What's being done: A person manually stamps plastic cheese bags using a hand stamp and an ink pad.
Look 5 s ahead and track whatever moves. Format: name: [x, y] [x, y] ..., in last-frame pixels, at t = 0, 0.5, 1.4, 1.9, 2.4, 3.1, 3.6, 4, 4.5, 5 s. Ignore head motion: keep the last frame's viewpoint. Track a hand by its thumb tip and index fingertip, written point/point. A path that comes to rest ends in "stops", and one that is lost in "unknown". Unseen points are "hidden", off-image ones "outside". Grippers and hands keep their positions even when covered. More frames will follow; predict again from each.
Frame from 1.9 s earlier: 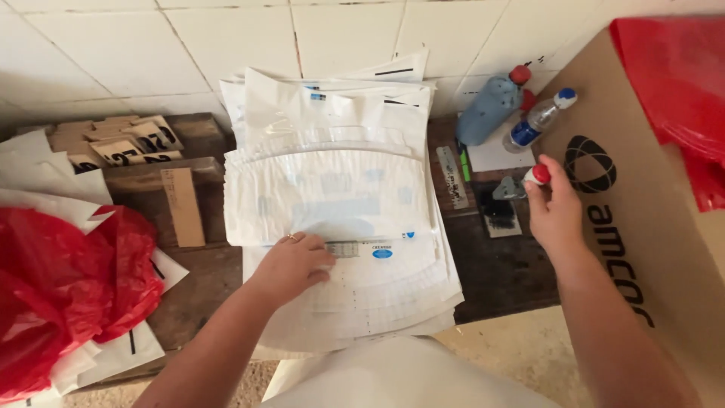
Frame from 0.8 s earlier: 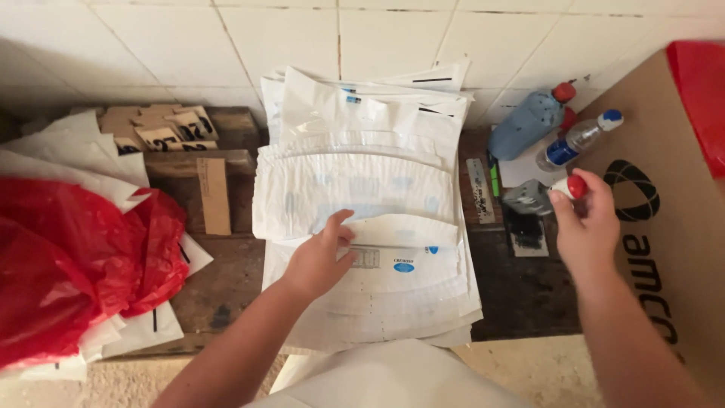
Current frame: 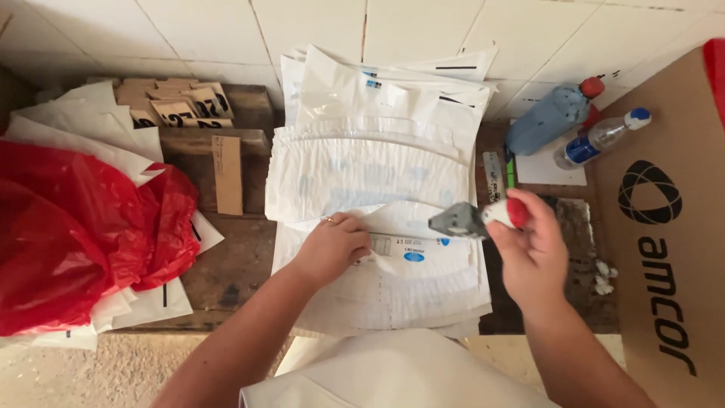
hand stamp with red-topped handle: [480, 218] [430, 221] [480, 210] [421, 228] [571, 192] [564, 204] [440, 245] [452, 225] [427, 256] [514, 209]
white plastic cheese bag: [383, 244] [380, 206] hidden hidden hidden hidden hidden hidden hidden hidden
white plastic cheese bag: hidden [379, 243] [384, 227] [380, 204] hidden hidden hidden hidden hidden hidden
white plastic cheese bag: hidden hidden [385, 264] [385, 264] [384, 250] [391, 206] [381, 213] hidden hidden hidden
white plastic cheese bag: hidden hidden hidden hidden hidden [385, 261] [385, 261] [384, 259] [390, 219] [380, 214]
left hand: [365, 252]/[364, 248] [370, 201]/[364, 203] [378, 244]/[375, 240] [380, 258]/[389, 230] [371, 255]/[371, 258] [374, 258]/[386, 211] [353, 281]/[372, 246] [360, 273]/[363, 259] [367, 217]/[364, 213] [349, 293]/[363, 271]
right hand: [492, 225]/[514, 192] [431, 226]/[445, 197] [500, 209]/[514, 182] [415, 234]/[424, 209] [583, 196]/[602, 171] [564, 207]/[585, 186] [442, 257]/[453, 228] [457, 227]/[473, 196] [416, 268]/[427, 242] [519, 212]/[548, 186]

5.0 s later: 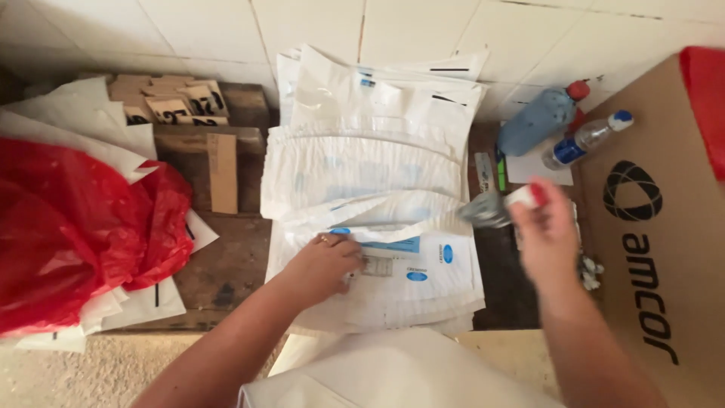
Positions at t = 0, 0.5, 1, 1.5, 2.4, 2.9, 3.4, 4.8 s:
hand stamp with red-topped handle: [504, 204] [552, 202] [547, 196] [537, 201] [501, 259] [491, 285] [427, 258] [563, 195]
white plastic cheese bag: [376, 266] [382, 253] [383, 206] [373, 205] [373, 205] [373, 205] hidden hidden
white plastic cheese bag: hidden [390, 278] [390, 278] [390, 278] [382, 275] [382, 240] [378, 209] [378, 209]
left hand: [344, 290]/[357, 268] [360, 254]/[357, 253] [374, 258]/[375, 201] [366, 270]/[372, 223] [348, 309]/[356, 280] [355, 243]/[349, 254] [386, 313]/[399, 295] [326, 294]/[308, 287]
right hand: [510, 207]/[536, 181] [558, 203]/[576, 180] [546, 197]/[565, 173] [549, 204]/[568, 180] [517, 266]/[536, 234] [499, 294]/[512, 262] [425, 260]/[433, 233] [573, 197]/[590, 175]

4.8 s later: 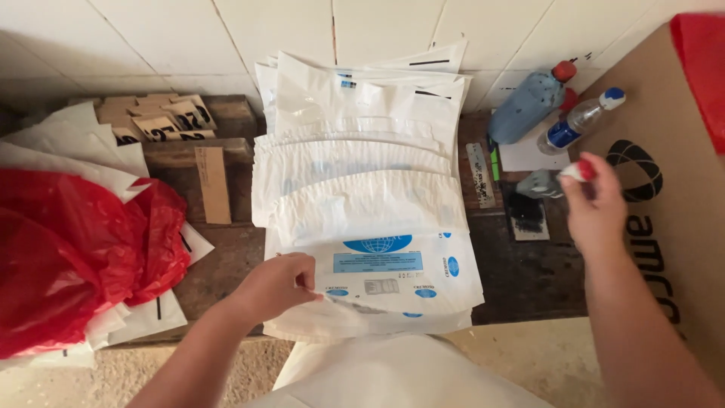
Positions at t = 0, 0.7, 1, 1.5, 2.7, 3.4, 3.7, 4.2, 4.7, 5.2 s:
hand stamp with red-topped handle: [555, 179] [410, 291] [421, 264] [518, 260] [415, 246] [545, 190] [543, 186] [550, 175] [403, 252] [465, 224]
white plastic cheese bag: [376, 283] [368, 207] [365, 229] [365, 229] hidden hidden hidden hidden hidden hidden
white plastic cheese bag: hidden [367, 295] [367, 295] [368, 299] [362, 206] [362, 206] [362, 206] hidden hidden hidden
white plastic cheese bag: hidden hidden hidden hidden [369, 282] [368, 277] [368, 273] [369, 236] [368, 207] [362, 212]
left hand: [319, 296]/[300, 290] [312, 220]/[312, 201] [315, 340]/[340, 306] [324, 306]/[313, 307] [345, 311]/[356, 280] [330, 283]/[331, 289] [328, 274]/[324, 282] [313, 230]/[308, 237] [351, 239]/[337, 185] [342, 280]/[338, 269]
right hand: [565, 180]/[582, 157] [410, 303]/[415, 276] [422, 270]/[432, 238] [540, 271]/[551, 235] [414, 248]/[425, 217] [549, 195]/[563, 168] [546, 190]/[559, 162] [550, 175]/[570, 153] [400, 259]/[407, 236] [479, 223]/[496, 192]

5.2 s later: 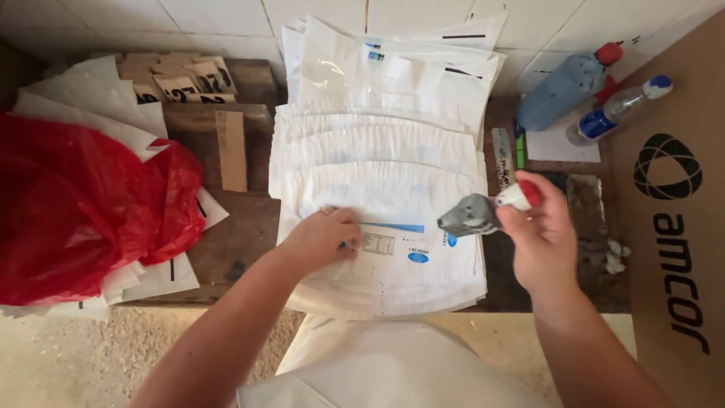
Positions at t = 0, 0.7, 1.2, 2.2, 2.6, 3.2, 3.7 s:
hand stamp with red-topped handle: [489, 209] [567, 178] [569, 174] [448, 202] [446, 179] [418, 189] [481, 155]
white plastic cheese bag: hidden hidden hidden [389, 164] [368, 156] stops
left hand: [354, 257]/[352, 246] [349, 257]/[355, 254] [359, 249]/[334, 238] [355, 144]/[350, 153] [393, 226]/[393, 217] [384, 222]/[386, 191] [374, 209]/[370, 214]
right hand: [504, 208]/[525, 177] [572, 180]/[588, 155] [574, 176]/[591, 152] [460, 198]/[472, 173] [466, 165]/[451, 150] [410, 199]/[422, 172] [489, 159]/[510, 126]

